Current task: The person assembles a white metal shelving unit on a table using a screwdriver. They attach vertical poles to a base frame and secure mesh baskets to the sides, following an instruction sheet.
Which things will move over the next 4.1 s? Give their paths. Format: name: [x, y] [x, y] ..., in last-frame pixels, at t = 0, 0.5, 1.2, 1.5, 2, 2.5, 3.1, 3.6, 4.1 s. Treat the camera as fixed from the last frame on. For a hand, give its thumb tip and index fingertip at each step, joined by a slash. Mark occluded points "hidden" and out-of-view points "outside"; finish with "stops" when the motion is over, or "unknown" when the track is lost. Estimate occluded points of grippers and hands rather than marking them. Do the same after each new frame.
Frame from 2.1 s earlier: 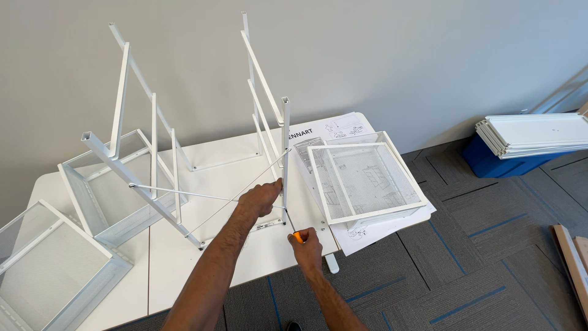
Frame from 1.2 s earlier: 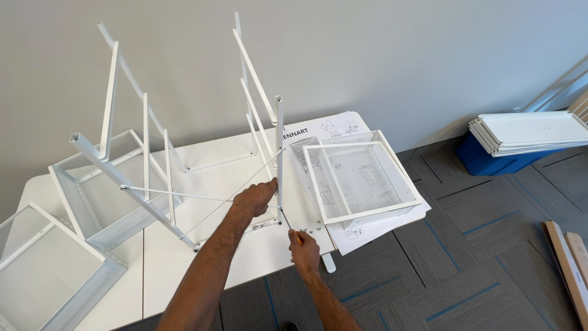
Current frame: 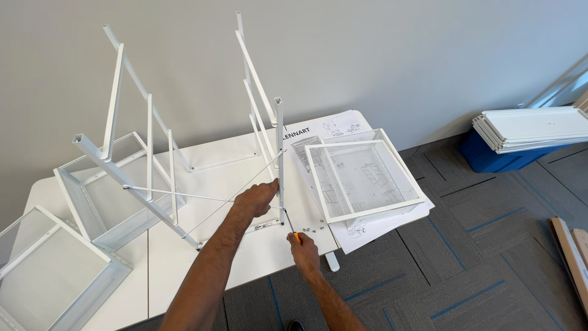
orange-handled screwdriver: [295, 234] [298, 232] [301, 230] [302, 229] [299, 229] [302, 227] [300, 231] [302, 233] [310, 241]
right hand: [290, 234]/[287, 244] [295, 235]/[302, 227] [299, 235]/[302, 227] [301, 234]/[303, 225] [297, 233]/[298, 227] [297, 230]/[306, 217] [295, 233]/[299, 229] [297, 234]/[302, 230] [306, 243]/[310, 239]

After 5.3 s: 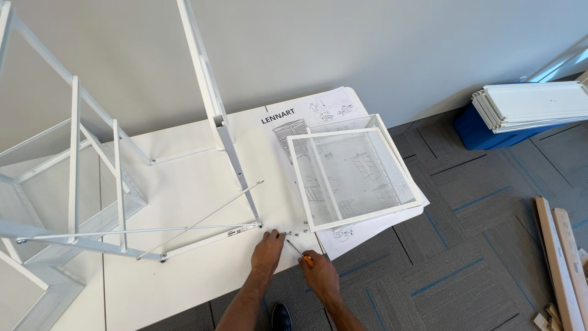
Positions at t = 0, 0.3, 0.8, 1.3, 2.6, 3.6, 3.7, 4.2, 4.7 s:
orange-handled screwdriver: [305, 257] [307, 265] [251, 294] [170, 290] [156, 286] [136, 291] [144, 287] [144, 286] [150, 286]
left hand: [273, 251]/[282, 235] [269, 255]/[267, 248] [128, 289]/[122, 272] [129, 248]/[121, 261] [134, 243]/[140, 245] [135, 239]/[141, 236] stops
right hand: [300, 259]/[303, 256] [307, 264]/[302, 273] [252, 294]/[246, 301] [166, 291]/[162, 300] [146, 291]/[163, 275] [125, 293]/[129, 295] [138, 295]/[144, 286] [133, 286]/[142, 280] [137, 288]/[145, 297]

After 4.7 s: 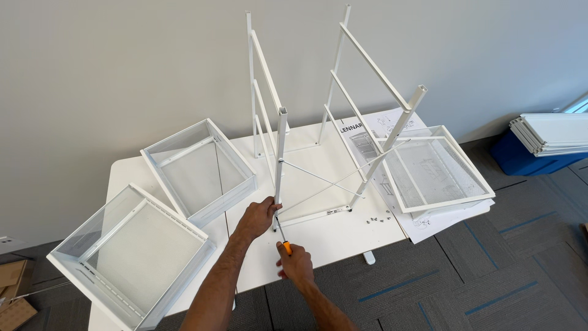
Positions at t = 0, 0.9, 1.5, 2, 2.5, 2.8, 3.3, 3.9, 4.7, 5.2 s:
right hand: [279, 242]/[280, 254] [280, 243]/[272, 250] [286, 241]/[286, 239] [287, 239]/[276, 249] [282, 244]/[288, 238] [279, 239]/[270, 256] [285, 241]/[285, 246] [285, 237]/[272, 250] [274, 244]/[273, 245] [278, 241]/[284, 244]

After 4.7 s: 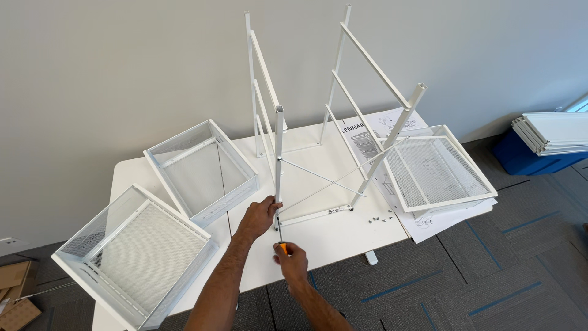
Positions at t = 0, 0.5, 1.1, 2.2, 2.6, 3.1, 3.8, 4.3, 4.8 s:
right hand: [276, 243]/[276, 244] [281, 239]/[286, 243] [280, 242]/[284, 238] [286, 243]/[281, 243] [286, 242]/[281, 243] [284, 241]/[288, 234] [283, 244]/[287, 239] [283, 242]/[287, 238] [289, 239]/[289, 239]

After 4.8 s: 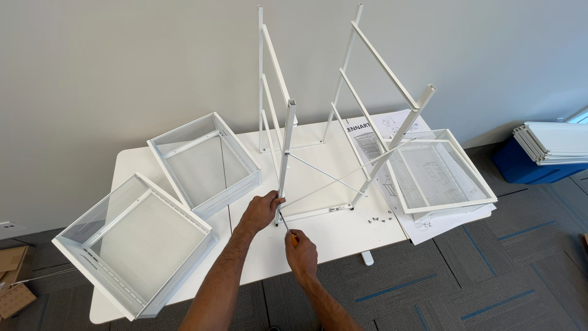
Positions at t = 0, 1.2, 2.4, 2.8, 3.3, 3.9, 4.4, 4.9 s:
orange-handled screwdriver: [291, 234] [299, 244] [386, 240] [391, 240] [393, 241] [355, 238] [322, 200] [310, 189]
left hand: [279, 199]/[278, 201] [281, 200]/[279, 202] [351, 241]/[350, 236] [368, 230]/[366, 228] [363, 232]/[358, 227] [276, 214]/[266, 206] [288, 174]/[285, 160] [284, 174]/[285, 159]
right hand: [289, 233]/[289, 233] [294, 244]/[298, 238] [385, 240]/[383, 240] [389, 238]/[386, 239] [394, 239]/[390, 243] [358, 238]/[350, 238] [327, 205]/[317, 194] [309, 198]/[311, 177]

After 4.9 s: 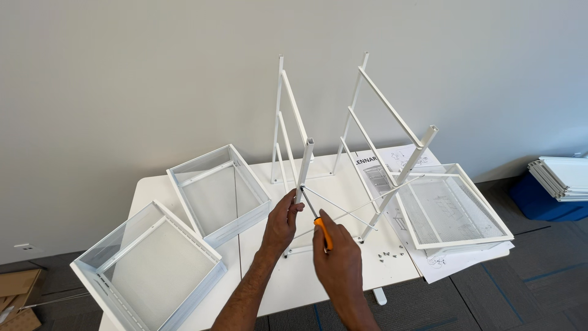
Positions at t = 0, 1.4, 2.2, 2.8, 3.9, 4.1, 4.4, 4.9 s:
thin white X-shaped cross brace: [348, 212] [348, 212] [348, 212] [348, 212] [335, 223] [336, 224] [335, 226] [337, 218]
left hand: [294, 206]/[296, 191] [293, 207]/[295, 191] [293, 206]/[296, 189] [294, 206]/[294, 190] [316, 203]/[319, 204] [316, 204]/[318, 205] stops
right hand: [318, 231]/[321, 210] [318, 227]/[302, 225] [318, 222]/[300, 222] [311, 229]/[318, 210] [314, 232]/[314, 211] [313, 239]/[311, 206] [309, 235]/[313, 214] [327, 221]/[324, 213]

